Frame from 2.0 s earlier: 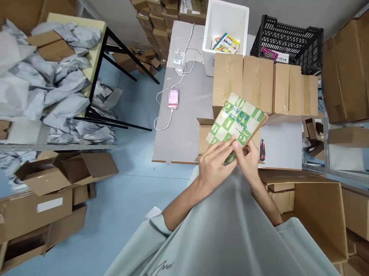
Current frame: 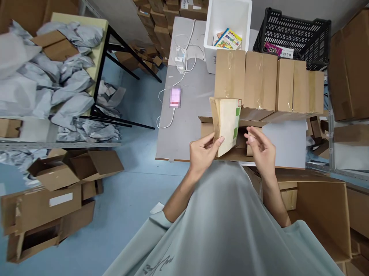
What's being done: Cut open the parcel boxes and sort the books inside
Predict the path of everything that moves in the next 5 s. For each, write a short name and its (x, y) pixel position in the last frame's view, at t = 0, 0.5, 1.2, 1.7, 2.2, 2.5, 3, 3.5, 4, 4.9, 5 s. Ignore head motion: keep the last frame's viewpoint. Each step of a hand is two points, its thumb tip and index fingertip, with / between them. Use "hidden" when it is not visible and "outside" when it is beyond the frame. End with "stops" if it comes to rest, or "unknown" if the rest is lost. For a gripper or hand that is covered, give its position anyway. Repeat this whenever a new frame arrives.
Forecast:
green and white checkered book: (227, 125) (241, 126) (233, 145) (234, 134) (230, 136) (231, 129) (237, 127) (248, 131) (234, 131) (242, 97) (248, 85)
left hand: (225, 137)/(222, 134) (222, 141)/(219, 126) (223, 142)/(220, 141) (216, 139)/(220, 128) (223, 129)/(210, 143) (224, 127)/(218, 132) (222, 138)/(227, 127) (237, 147)/(243, 139) (228, 128)/(223, 120) (250, 83)/(238, 81) (260, 70)/(248, 68)
right hand: (247, 137)/(247, 127) (247, 137)/(241, 135) (248, 146)/(246, 141) (252, 142)/(251, 128) (250, 131)/(250, 146) (249, 132)/(243, 144) (246, 133)/(250, 131) unknown

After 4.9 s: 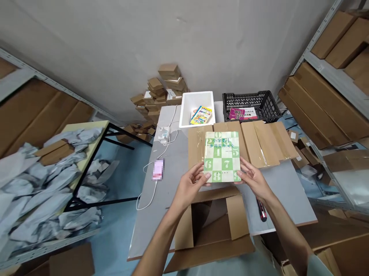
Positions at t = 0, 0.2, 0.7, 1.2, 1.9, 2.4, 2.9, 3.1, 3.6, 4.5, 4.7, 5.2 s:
green and white checkered book: (222, 157) (225, 144) (222, 127) (230, 94) (243, 111) stops
open empty cardboard box: (210, 226) (210, 226) (210, 226) (210, 226) (210, 226) (193, 237) outside outside outside outside (106, 252) (106, 252)
left hand: (210, 172)/(206, 161) (218, 155)/(212, 148) (219, 133)/(213, 130) (225, 105)/(223, 97) (167, 217)/(168, 222) outside/(160, 270) unknown
right hand: (236, 172)/(236, 154) (240, 155)/(238, 146) (235, 133)/(235, 130) (245, 104)/(244, 101) (258, 199)/(255, 197) (231, 231)/(230, 224) outside outside outside outside outside outside

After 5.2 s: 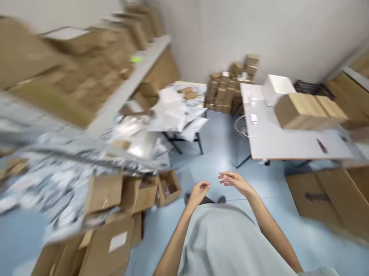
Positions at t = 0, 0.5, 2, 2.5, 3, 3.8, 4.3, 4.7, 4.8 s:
small taped parcel box with white label: (333, 110) (333, 110) (329, 107) (355, 112) (336, 125) (309, 133) (302, 134) (303, 133) (308, 133)
left hand: (212, 184)/(209, 186) (288, 162)/(282, 163) (342, 115)/(326, 113) (360, 116)/(351, 112) (331, 119)/(329, 120) (297, 133)/(290, 134) (290, 133)/(283, 135) (296, 141)/(288, 140) unknown
right hand: (223, 175)/(219, 174) (314, 164)/(305, 162) (331, 113)/(333, 115) unknown

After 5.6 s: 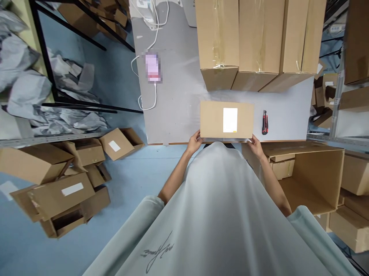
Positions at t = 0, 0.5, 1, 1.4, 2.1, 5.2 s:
small taped parcel box with white label: (227, 121) (230, 126) (229, 125) (231, 124) (234, 126) (238, 127)
left hand: (204, 137)/(204, 129) (201, 127)/(201, 124) (198, 118)/(201, 121) (202, 119)/(207, 120) unknown

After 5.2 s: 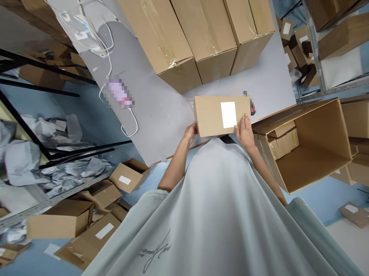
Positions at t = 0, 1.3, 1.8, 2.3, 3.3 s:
small taped parcel box with white label: (223, 116) (224, 111) (240, 104) (209, 117) (221, 111)
left hand: (198, 118)/(200, 124) (198, 118)/(199, 120) (217, 116)/(218, 119) (188, 129)/(189, 128) (196, 122)/(201, 124)
right hand: (235, 125)/(241, 115) (245, 118)/(241, 110) (268, 110)/(266, 101) (239, 110)/(230, 112) (226, 119)/(227, 105)

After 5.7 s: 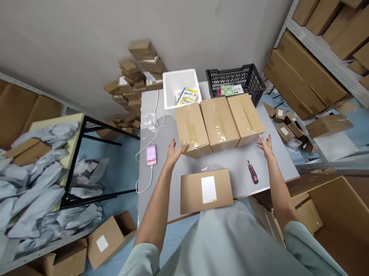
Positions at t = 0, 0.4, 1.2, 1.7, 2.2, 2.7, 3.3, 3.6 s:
small taped parcel box with white label: (206, 191) (206, 191) (206, 191) (209, 188) (212, 182) (207, 186) (201, 190) (200, 190)
taped cardboard parcel box: (192, 129) (194, 132) (218, 121) stops
taped cardboard parcel box: (220, 123) (224, 123) (244, 113) stops
taped cardboard parcel box: (246, 117) (251, 117) (267, 105) stops
red and black utility knife: (253, 172) (253, 172) (253, 172) (242, 175) (237, 181) (232, 182) (187, 197) (184, 198)
right hand: (258, 135)/(268, 133) (261, 132)/(260, 131) (267, 141)/(268, 141) (240, 170)/(242, 173) (238, 176)/(237, 179) (230, 178)/(235, 179) (194, 198)/(190, 189) (195, 196)/(185, 194)

